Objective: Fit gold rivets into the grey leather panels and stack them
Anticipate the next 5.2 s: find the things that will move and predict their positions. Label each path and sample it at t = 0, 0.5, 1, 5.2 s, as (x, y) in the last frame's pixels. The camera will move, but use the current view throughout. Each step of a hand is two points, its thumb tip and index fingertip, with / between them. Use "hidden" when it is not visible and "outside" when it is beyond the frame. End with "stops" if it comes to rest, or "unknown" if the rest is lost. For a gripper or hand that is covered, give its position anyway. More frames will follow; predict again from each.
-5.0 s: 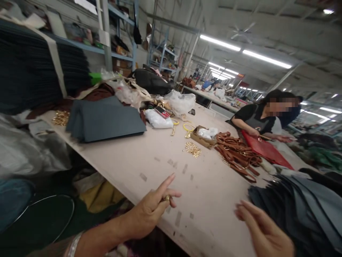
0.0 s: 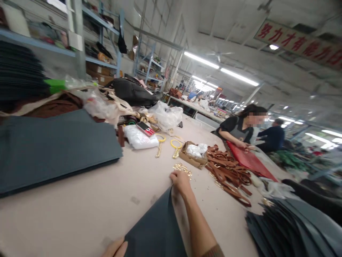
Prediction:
right hand: (170, 175)/(170, 180) (179, 178)/(179, 183) outside outside

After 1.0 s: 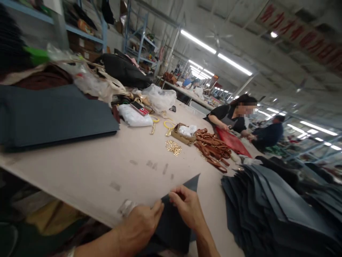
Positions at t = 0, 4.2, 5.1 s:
grey leather panel: (175, 218) (284, 194) (284, 194)
left hand: (144, 223)/(162, 207) (150, 210)/(156, 181) (107, 160)/(119, 148)
right hand: (172, 194)/(171, 199) (188, 206)/(184, 201) unknown

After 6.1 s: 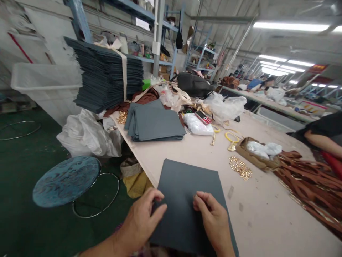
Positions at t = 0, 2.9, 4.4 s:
grey leather panel: (188, 203) (230, 217) (224, 215)
left hand: (164, 208)/(163, 203) (188, 222)/(207, 210) (192, 220)/(206, 214)
right hand: (197, 197)/(196, 196) (252, 193)/(247, 191) (201, 204)/(205, 205)

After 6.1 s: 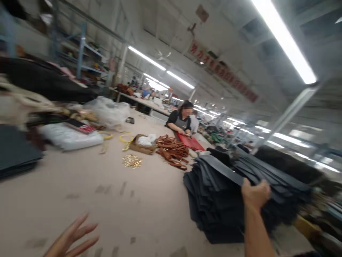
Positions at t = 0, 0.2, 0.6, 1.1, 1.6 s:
small gold rivet: hidden (80, 250) (68, 252) (72, 240) (72, 243)

